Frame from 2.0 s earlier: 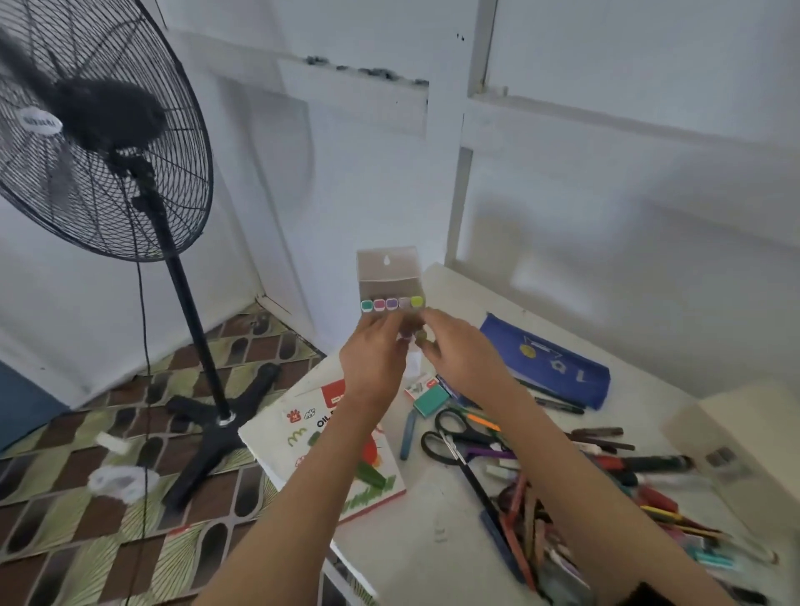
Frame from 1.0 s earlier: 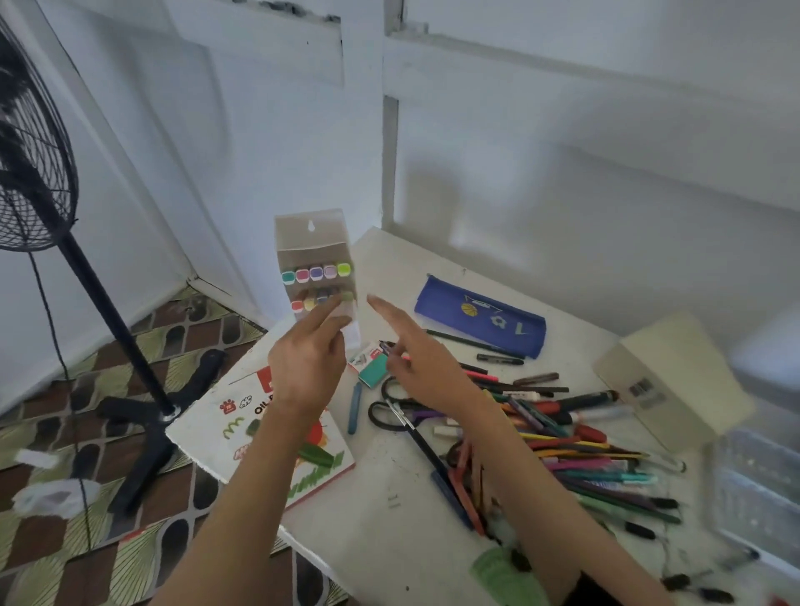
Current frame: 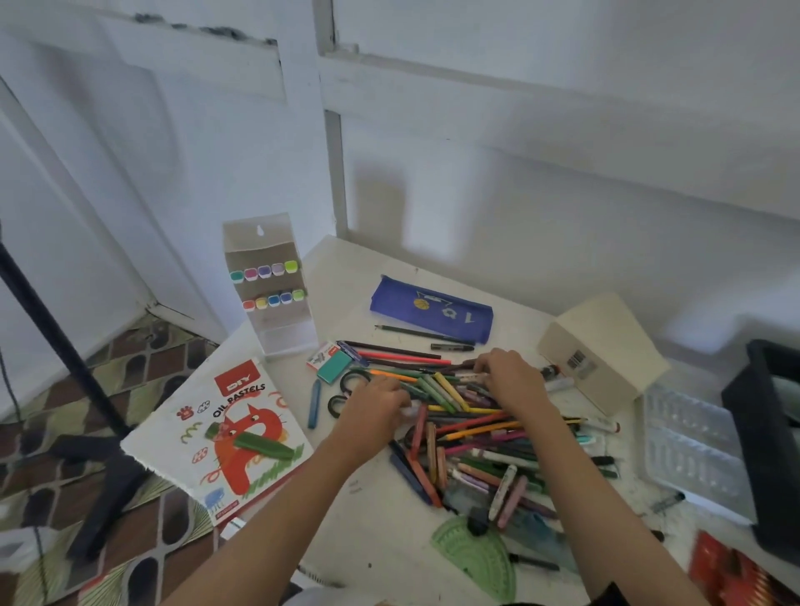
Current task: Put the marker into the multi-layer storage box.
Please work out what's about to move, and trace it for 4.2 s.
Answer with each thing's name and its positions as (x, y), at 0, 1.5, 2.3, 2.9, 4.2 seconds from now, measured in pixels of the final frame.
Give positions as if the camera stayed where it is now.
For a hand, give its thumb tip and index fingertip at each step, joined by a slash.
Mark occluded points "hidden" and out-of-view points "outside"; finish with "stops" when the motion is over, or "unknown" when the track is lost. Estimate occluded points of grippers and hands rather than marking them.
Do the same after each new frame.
white marker with lavender cap: (410, 407) (373, 392) (265, 336) hidden (256, 314)
white marker with peach cap: hidden (423, 378) (291, 332) (274, 328) (267, 316)
left hand: (407, 406)/(410, 398) (367, 386)/(374, 374) (257, 340)/(259, 322) (262, 355)/(260, 335) (413, 412)/(412, 402)
right hand: (483, 371)/(476, 369) (450, 360)/(440, 352) (297, 332)/(283, 326) (274, 336)/(266, 320) (478, 393)/(470, 391)

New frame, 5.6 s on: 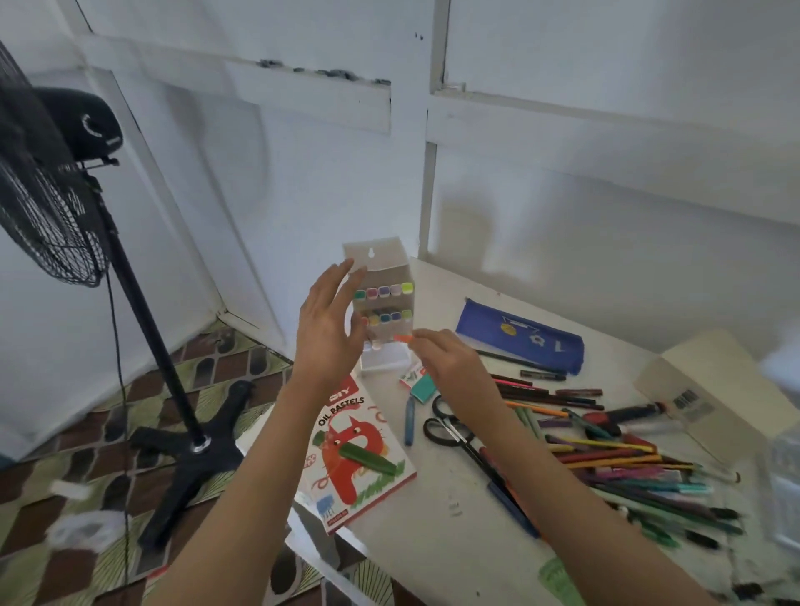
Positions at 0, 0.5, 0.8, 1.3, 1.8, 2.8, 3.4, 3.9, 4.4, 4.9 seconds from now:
white marker with orange cap: (401, 339) (387, 342) (390, 324) stops
small teal box: (424, 389) (424, 389) (424, 389) (424, 385) (428, 386) (404, 349) (404, 344) (404, 347) (401, 359) (397, 344)
small red and white box: (412, 376) (412, 376) (412, 376) (412, 376) (420, 375) (381, 345) (379, 345) (381, 346) (379, 342) (378, 339)
left hand: (361, 308)/(360, 268) (366, 315)/(362, 267) (360, 304)/(360, 256) (349, 314)/(357, 288) (410, 383)/(431, 356) (385, 355)/(378, 328) (379, 338)/(374, 321) (377, 348)/(374, 346) (378, 348)/(380, 323) (371, 349)/(370, 346)
right hand: (420, 370)/(412, 346) (382, 347)/(377, 329) (408, 346)/(395, 327) (411, 389)/(425, 363) (422, 399)/(429, 361) (402, 358)/(403, 335) (402, 346)/(405, 331) (409, 376)/(412, 359) (398, 367)/(394, 337) (407, 356)/(394, 335)

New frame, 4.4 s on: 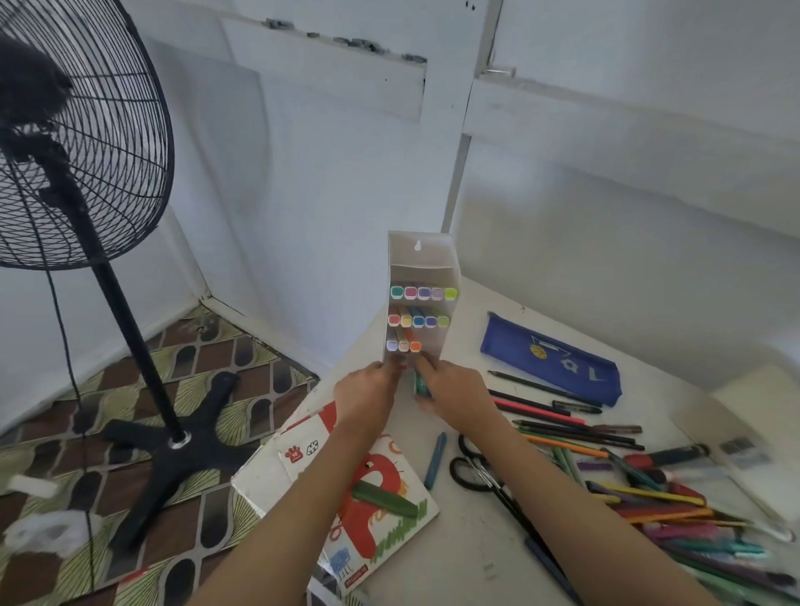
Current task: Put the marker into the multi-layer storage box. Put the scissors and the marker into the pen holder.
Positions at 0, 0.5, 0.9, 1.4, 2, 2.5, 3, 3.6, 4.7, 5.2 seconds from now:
small teal box: (421, 382) (417, 364) (414, 351) stops
beige pen holder: (748, 434) (748, 434) (748, 434) (748, 434) (784, 391) (687, 340) (727, 392) (738, 408) stops
large black scissors: (474, 469) (474, 469) (474, 469) (474, 469) (474, 469) (474, 469) (474, 469) hidden (474, 419) (489, 385)
left hand: (397, 370)/(400, 341) (388, 369)/(386, 365) (429, 388)/(435, 380) (637, 424)/(642, 409) outside/(750, 376) (682, 363)/(672, 327) (709, 400)/(700, 362) (509, 445)/(530, 433) (441, 416)/(457, 403) (440, 381)/(476, 343)
right hand: (419, 392)/(415, 357) (429, 379)/(414, 354) (467, 406)/(455, 380) outside outside (776, 430)/(728, 389) (750, 468)/(714, 439) (667, 489)/(644, 474) (543, 462)/(532, 441) (550, 501)/(545, 497)

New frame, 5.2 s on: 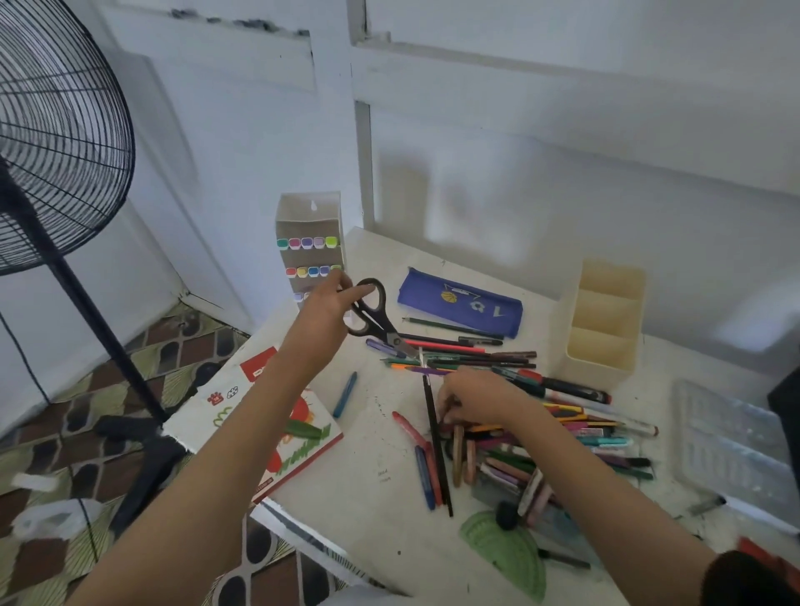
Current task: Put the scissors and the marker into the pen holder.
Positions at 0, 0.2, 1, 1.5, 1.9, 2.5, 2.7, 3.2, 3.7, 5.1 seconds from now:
large black scissors: (379, 321) (374, 318) (365, 289) (384, 287) (404, 283) (576, 234) (586, 250) stops
small black scissors: hidden hidden (458, 353) (475, 354) (497, 329) (659, 242) (633, 261) (631, 277) stops
black marker with red cap: (565, 386) (565, 386) (565, 386) (565, 386) (565, 386) (565, 386) (565, 386) (565, 386) (548, 382) (573, 283)
white marker with black cap: (556, 395) (556, 395) (556, 395) (556, 395) (556, 395) (556, 395) (556, 395) (556, 395) (549, 396) (638, 295)
red colored pencil: hidden hidden (439, 395) (451, 393) (458, 404) stops
left hand: (333, 321)/(363, 285) (336, 308)/(362, 271) (341, 286)/(354, 248) (359, 287)/(373, 251) (375, 284)/(384, 246) (545, 208)/(559, 183) (587, 225)/(594, 206) (499, 279)/(509, 273) (545, 365)/(542, 367) (570, 277)/(579, 262)
right hand: (442, 416)/(440, 415) (442, 395)/(438, 399) (447, 330)/(448, 329) (487, 319)/(484, 324) (506, 293)/(509, 293) (686, 237)/(699, 233) (663, 261)/(672, 254) (597, 322)/(590, 314) (558, 391)/(566, 393) (630, 294)/(641, 283)

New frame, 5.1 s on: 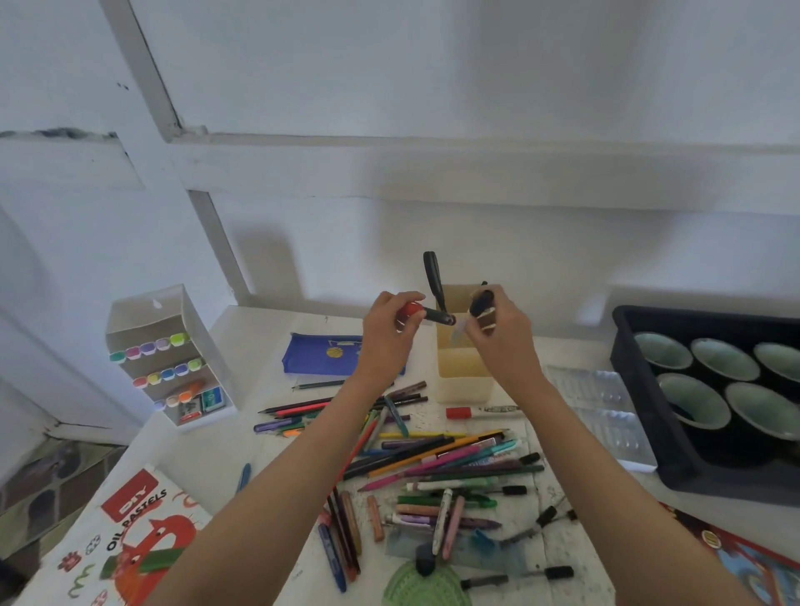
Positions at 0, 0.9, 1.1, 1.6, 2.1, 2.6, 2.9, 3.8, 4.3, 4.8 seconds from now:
black marker with red cap: (429, 314) (447, 321) stops
white marker with black cap: (472, 314) (440, 368) (440, 368) (440, 368) (440, 368) (440, 368) (439, 363) (452, 318) (460, 327) (451, 323)
white marker with red cap: (484, 411) (475, 408) (481, 414) (528, 411) (528, 371) (478, 310) (459, 315) hidden hidden (442, 324)
white marker with blue cap: hidden hidden hidden (488, 458) (449, 365) (438, 335) (444, 337) stops
left hand: (419, 312)/(423, 296) (433, 428)/(442, 429) (462, 454)/(468, 452) (456, 462)/(463, 453) (441, 374)/(442, 365) (449, 337)/(433, 310) (445, 361)/(415, 351) (437, 307)/(437, 305) (461, 316)/(446, 325) (398, 390)/(400, 379)
right hand: (468, 314)/(471, 303) (496, 411)/(488, 399) (498, 412)/(492, 403) (532, 418)/(531, 405) (517, 367)/(520, 356) (464, 311)/(470, 310) (455, 323)/(459, 306) (473, 319)/(461, 315) (511, 416)/(495, 415) (467, 447)/(457, 425)

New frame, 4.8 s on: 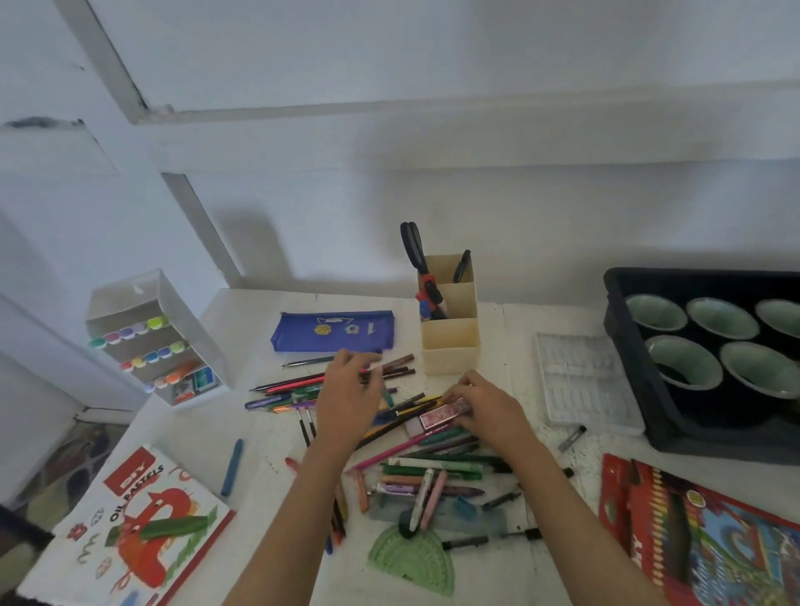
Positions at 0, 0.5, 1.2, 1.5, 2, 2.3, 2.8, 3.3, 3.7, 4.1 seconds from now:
pink labelled marker: (439, 416) (464, 405) (456, 286) (454, 280) (445, 297) (449, 296) (432, 306) stops
thin black paintbrush: (304, 429) (304, 429) (304, 429) (304, 429) (304, 429) (304, 429) (304, 429) (255, 488) (222, 474) (157, 395)
thin black paintbrush: (312, 425) (312, 425) (312, 425) (312, 425) (312, 425) (312, 425) (312, 425) (269, 491) (253, 472) (219, 395)
left hand: (378, 365)/(381, 354) (304, 445)/(301, 421) (303, 446)/(306, 422) (305, 448)/(306, 422) (302, 444)/(304, 420) (291, 444)/(301, 422) (278, 442)/(284, 426) (305, 431)/(306, 446) (271, 418)/(272, 428) (231, 361)/(231, 359)
right hand: (452, 418)/(442, 396) (459, 410)/(461, 403) (452, 288)/(456, 315) (452, 289)/(462, 308) (439, 302)/(455, 323) (442, 301)/(450, 321) (418, 364)/(411, 354) (305, 442)/(308, 417) (293, 432)/(294, 423) (292, 353)/(289, 349)

